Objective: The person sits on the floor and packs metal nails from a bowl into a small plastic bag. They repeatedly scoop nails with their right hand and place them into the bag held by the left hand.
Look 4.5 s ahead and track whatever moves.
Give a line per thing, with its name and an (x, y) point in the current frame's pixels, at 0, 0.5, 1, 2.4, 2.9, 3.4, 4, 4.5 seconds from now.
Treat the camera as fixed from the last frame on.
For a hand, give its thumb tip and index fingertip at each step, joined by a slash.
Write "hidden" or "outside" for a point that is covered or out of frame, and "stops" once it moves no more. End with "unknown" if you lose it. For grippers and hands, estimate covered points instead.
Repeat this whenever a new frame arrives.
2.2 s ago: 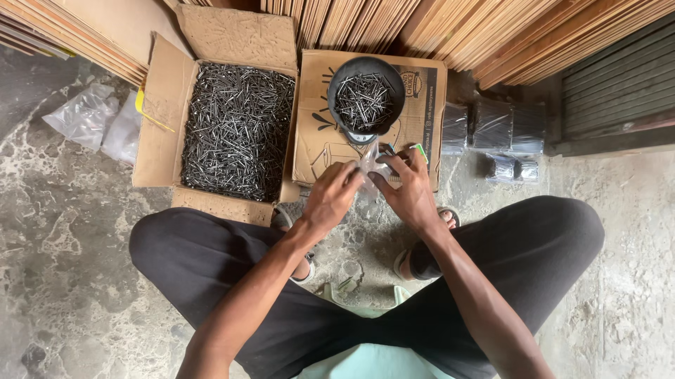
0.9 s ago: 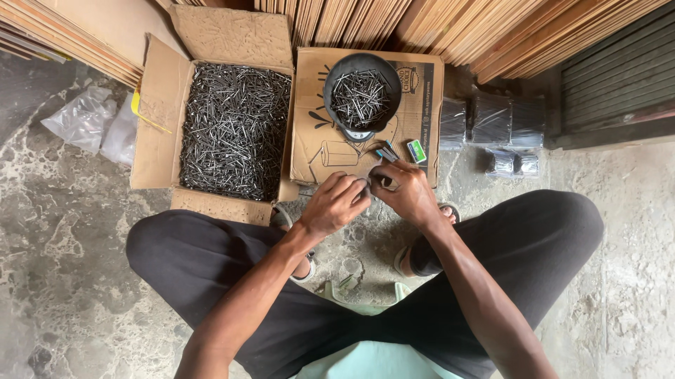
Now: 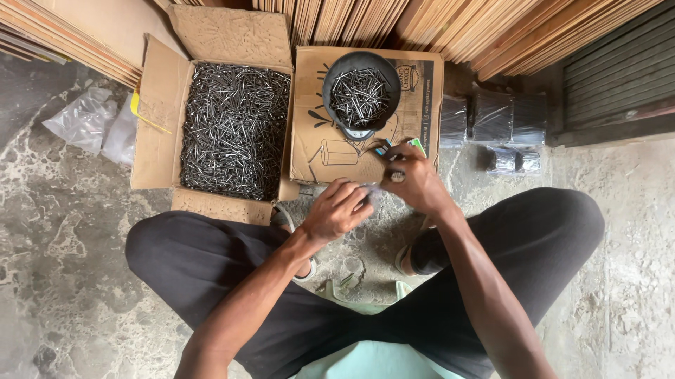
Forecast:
small clear plastic bag: (373, 195) (362, 201) (344, 164) (361, 150) (359, 154) stops
left hand: (369, 197)/(369, 201) (352, 174)/(356, 182) (325, 159)/(325, 156) (359, 167)/(358, 169) (360, 177)/(362, 180) (356, 169)/(358, 175) (349, 170)/(353, 173) (357, 172)/(360, 171)
right hand: (380, 179)/(385, 176) (373, 183)/(369, 178) (378, 181)/(378, 182) (370, 175)/(367, 173) (366, 177)/(368, 176) (377, 173)/(382, 169) (366, 178)/(367, 174) (371, 173)/(373, 170)

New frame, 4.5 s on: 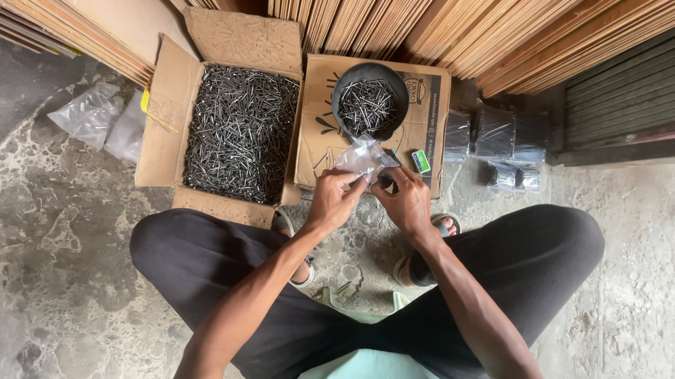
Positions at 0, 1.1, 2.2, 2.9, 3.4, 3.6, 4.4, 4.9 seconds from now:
left hand: (365, 180)/(369, 179) (368, 192)/(363, 195) (360, 180)/(358, 192) (357, 172)/(358, 181) (359, 175)/(362, 182) (356, 165)/(358, 172) (362, 185)/(361, 180) (364, 181)/(362, 180)
right hand: (379, 182)/(381, 179) (376, 185)/(380, 181) (370, 180)/(375, 181) (365, 186)/(370, 178) (375, 182)/(375, 179) (384, 179)/(382, 176) (378, 180)/(380, 178) (383, 176)/(383, 173)

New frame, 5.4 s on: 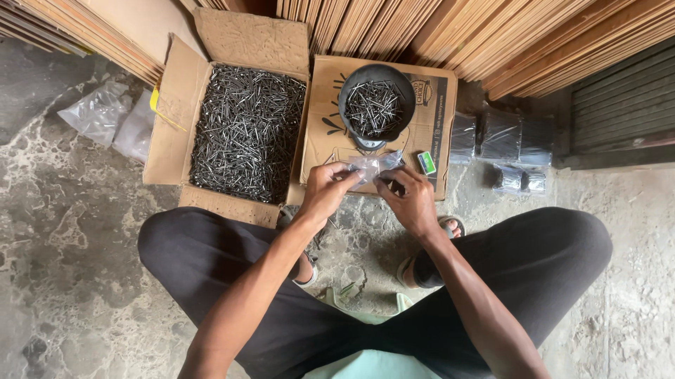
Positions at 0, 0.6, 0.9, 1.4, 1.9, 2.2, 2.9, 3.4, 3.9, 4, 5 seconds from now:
small clear plastic bag: (371, 167) (371, 166) (364, 163) (368, 168) (371, 170) (362, 168) (365, 186) (364, 217) (384, 226) (382, 226) (391, 250)
left hand: (366, 177)/(366, 176) (365, 177)/(366, 177) (358, 176)/(355, 176) (363, 184)/(360, 183) (364, 185)/(365, 180) (366, 174)/(366, 175) (358, 189)/(356, 188) (363, 193)/(352, 199) (366, 218)/(364, 211) (362, 221)/(360, 214) (367, 227)/(368, 229)
right hand: (375, 182)/(380, 178) (378, 181)/(383, 176) (395, 173)/(395, 172) (385, 175)/(383, 177) (385, 180)/(384, 174) (375, 188)/(376, 187) (383, 204)/(388, 141) (384, 205)/(385, 206) (393, 208)/(394, 210) (392, 209)/(395, 211) (406, 227)/(408, 231)

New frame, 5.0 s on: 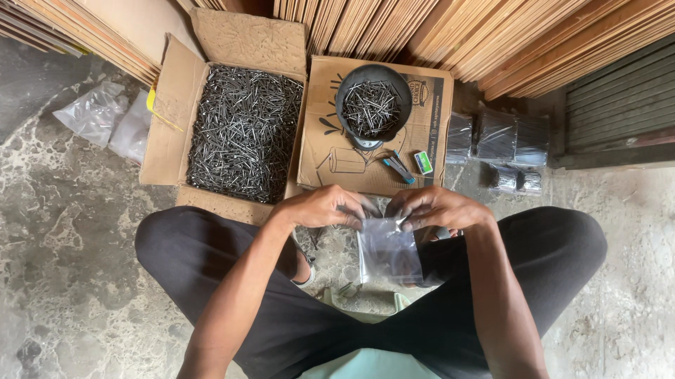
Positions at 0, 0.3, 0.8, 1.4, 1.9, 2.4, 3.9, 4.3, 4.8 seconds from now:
small clear plastic bag: (388, 249) (388, 242) (383, 239) (378, 225) (369, 212) (367, 197) (373, 187) (377, 182) (372, 186)
left hand: (364, 227)/(365, 229) (360, 239)/(355, 231) (363, 220)/(362, 220) (364, 204)/(366, 201) (362, 190)/(364, 187) (364, 176)/(369, 157) (359, 192)/(369, 188) (364, 192)/(375, 188) (361, 193)/(368, 188)
right hand: (403, 227)/(405, 231) (397, 222)/(397, 224) (402, 220)/(402, 221) (399, 211)/(398, 216) (397, 206)/(393, 204) (392, 206)/(396, 201) (377, 184)/(379, 183) (383, 185)/(386, 185) (382, 186)/(379, 185)

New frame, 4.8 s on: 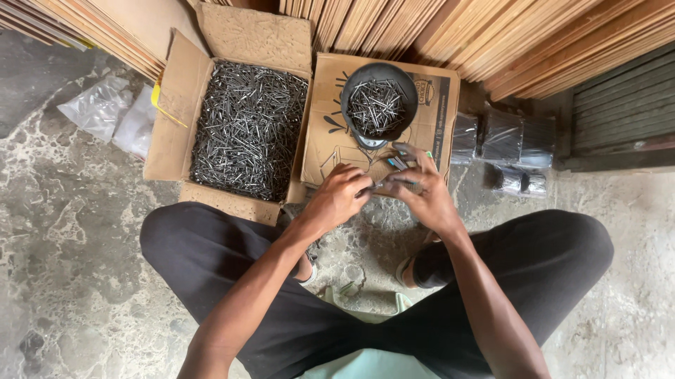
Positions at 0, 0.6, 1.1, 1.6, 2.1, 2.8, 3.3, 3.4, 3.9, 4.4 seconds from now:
small clear plastic bag: (378, 186) (376, 186) (382, 182) (381, 179) (378, 181) (375, 189) (374, 218) (375, 219) (378, 228) (381, 226)
left hand: (366, 192)/(374, 188) (364, 189)/(372, 187) (367, 193)/(371, 194) (365, 191)/(369, 190) (360, 183)/(366, 185) (372, 191)/(373, 192) (384, 189)/(391, 182) (384, 192)/(389, 187) (384, 202)/(386, 204) (384, 202)/(388, 205)
right hand: (388, 186)/(385, 185) (375, 195)/(374, 187) (385, 191)/(386, 190) (389, 190)/(389, 190) (388, 187)/(387, 186) (384, 190)/(388, 181) (384, 204)/(382, 202) (385, 204)/(381, 202) (394, 206)/(392, 208) (392, 208)/(390, 212)

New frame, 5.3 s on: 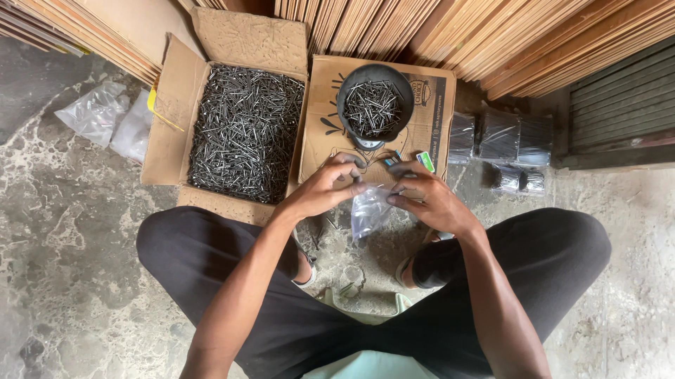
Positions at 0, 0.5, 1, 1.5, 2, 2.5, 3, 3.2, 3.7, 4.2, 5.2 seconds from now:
small clear plastic bag: (370, 211) (373, 206) (373, 190) (367, 187) (364, 187) (362, 185) (343, 151) (354, 154) (349, 160) stops
left hand: (366, 188)/(359, 190) (357, 192)/(359, 186) (358, 176)/(358, 181) (351, 192)/(357, 194) (347, 184)/(348, 173) (343, 193)/(347, 185) (328, 156)/(329, 157) (338, 156)/(339, 159) (334, 158)/(336, 159) stops
right hand: (390, 201)/(393, 199) (393, 201)/(394, 199) (395, 195)/(389, 192) (382, 194)/(385, 196) (379, 195)/(379, 199) (375, 191)/(371, 188) (384, 124)/(380, 110) (379, 125)/(373, 110) (381, 106)/(379, 103) (376, 122)/(371, 114) (378, 118)/(379, 109)

